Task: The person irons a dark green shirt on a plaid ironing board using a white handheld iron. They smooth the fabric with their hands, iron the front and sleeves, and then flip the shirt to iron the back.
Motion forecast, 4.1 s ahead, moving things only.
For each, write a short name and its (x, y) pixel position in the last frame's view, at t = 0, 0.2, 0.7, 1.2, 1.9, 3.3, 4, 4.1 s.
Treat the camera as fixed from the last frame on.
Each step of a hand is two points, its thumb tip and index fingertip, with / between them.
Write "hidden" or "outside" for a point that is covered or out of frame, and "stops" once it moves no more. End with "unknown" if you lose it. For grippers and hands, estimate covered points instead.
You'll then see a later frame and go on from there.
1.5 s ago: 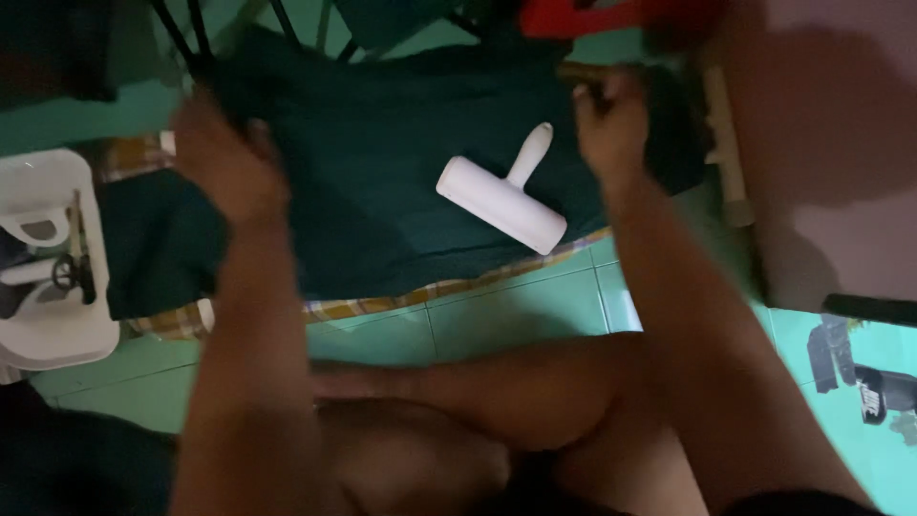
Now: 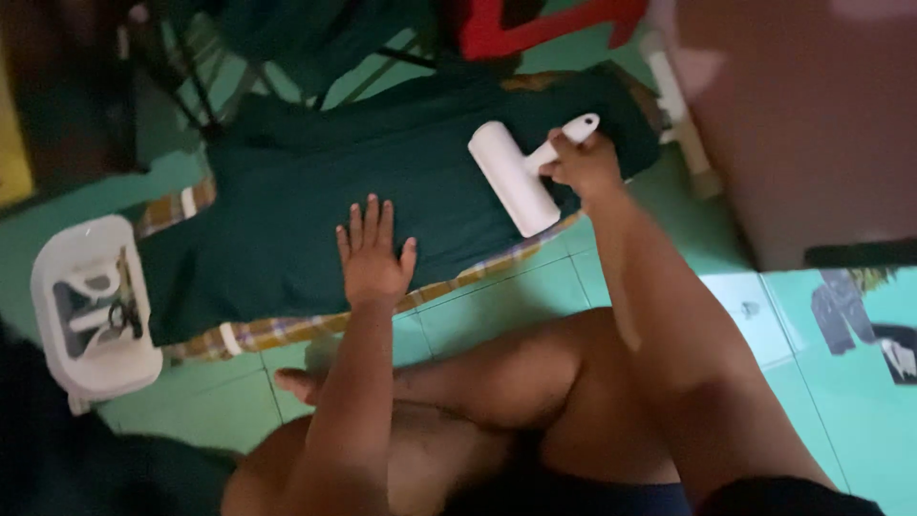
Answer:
white T-shaped lint roller: (523, 173) (628, 128) (561, 163) (593, 114) (598, 113) (551, 160) (554, 134) (593, 120)
right hand: (554, 142)/(556, 137) (673, 95)/(656, 128) (601, 121)/(604, 125) (638, 91)/(656, 76) (653, 84)/(666, 78) (589, 118)/(590, 129) (593, 103)/(589, 116) (631, 95)/(647, 105)

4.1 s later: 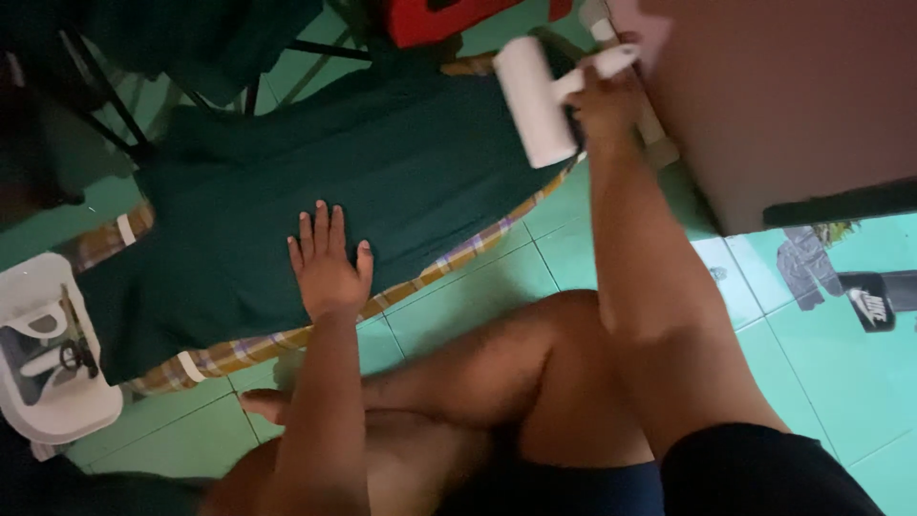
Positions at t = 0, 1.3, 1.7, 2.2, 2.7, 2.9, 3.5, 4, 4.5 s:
white T-shaped lint roller: (545, 97) (587, 107) (512, 122) (515, 121) (515, 121) (514, 120) (597, 78) (591, 101) (510, 109)
right hand: (579, 68)/(597, 77) (638, 75)/(625, 85) (564, 88)/(565, 90) (602, 120)/(607, 118) (618, 90)/(613, 97) (567, 77)/(550, 107) (631, 49)/(642, 41) (627, 75)/(624, 85) (545, 83)/(558, 83)

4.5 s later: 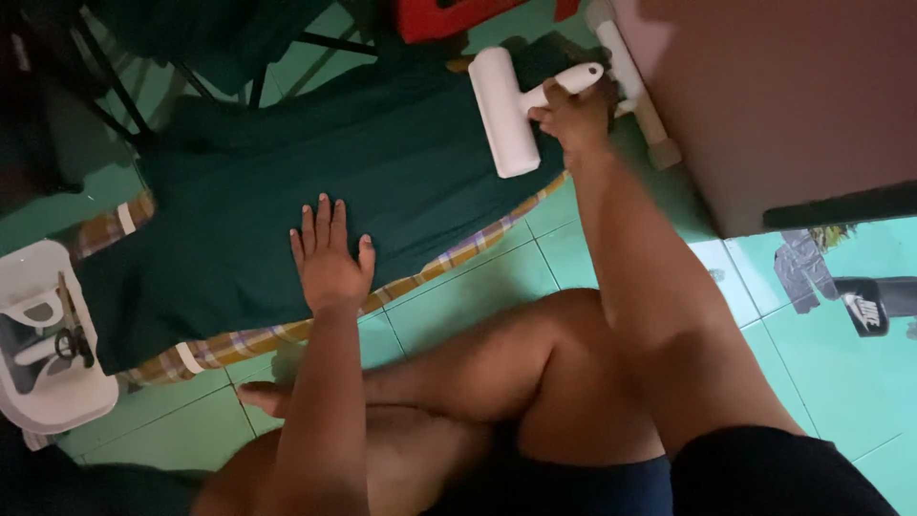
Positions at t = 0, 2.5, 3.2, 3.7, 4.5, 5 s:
white T-shaped lint roller: (513, 109) (509, 176) (346, 219) (303, 230) (296, 236) (176, 291)
left hand: (364, 236)/(338, 200) (399, 312)/(370, 284) (342, 349)/(357, 340) (328, 250)/(343, 257) (243, 254)/(242, 250) (110, 304)/(122, 308)
right hand: (549, 83)/(561, 84) (554, 173)/(556, 171) (374, 224)/(373, 207) (355, 275)/(340, 256) (360, 184)/(361, 150) (346, 201)/(348, 161)

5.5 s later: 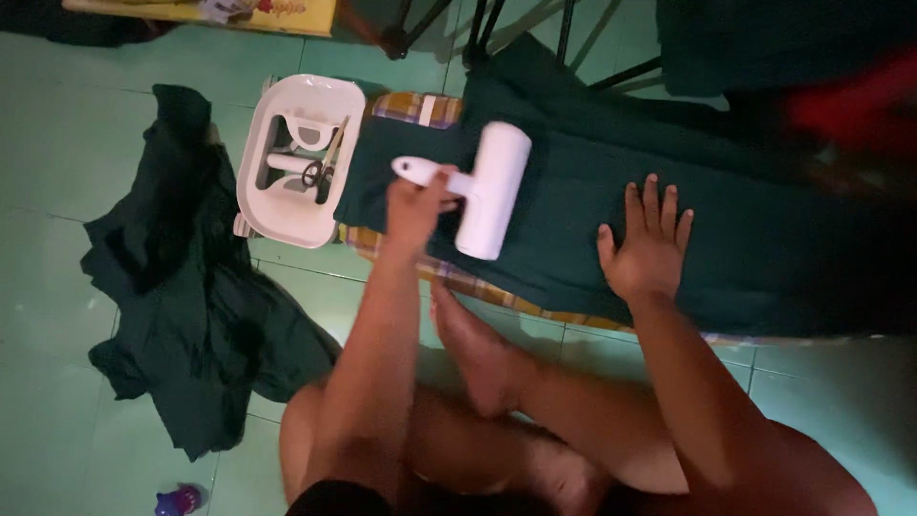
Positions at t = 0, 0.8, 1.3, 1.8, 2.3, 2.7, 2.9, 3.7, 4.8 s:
white T-shaped lint roller: (481, 188) (458, 182) (350, 186) (480, 221) (333, 178) (477, 197) (358, 173) (410, 198) (301, 170)
left hand: (439, 171)/(439, 169) (409, 159)/(417, 172) (316, 164)/(313, 164) (447, 204)/(443, 201) (306, 161)/(300, 160) (441, 172)/(437, 170) (325, 157)/(325, 166) (370, 182)/(368, 190) (271, 154)/(284, 170)

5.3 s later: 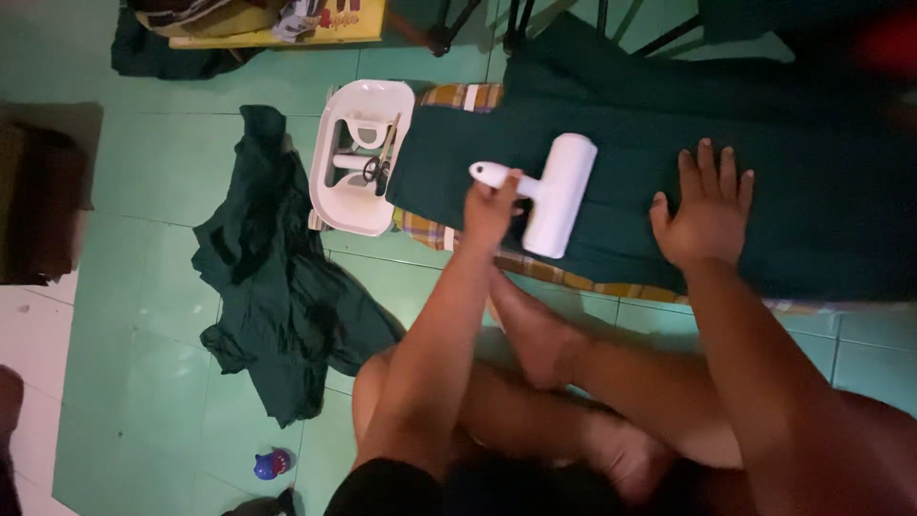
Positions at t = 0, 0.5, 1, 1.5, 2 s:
white T-shaped lint roller: (550, 192) (371, 149) (578, 192) (382, 162) (526, 190)
left hand: (514, 173)/(509, 175) (360, 140)/(352, 140) (538, 172)/(535, 175) (353, 142)/(350, 152) (490, 176)/(490, 176)

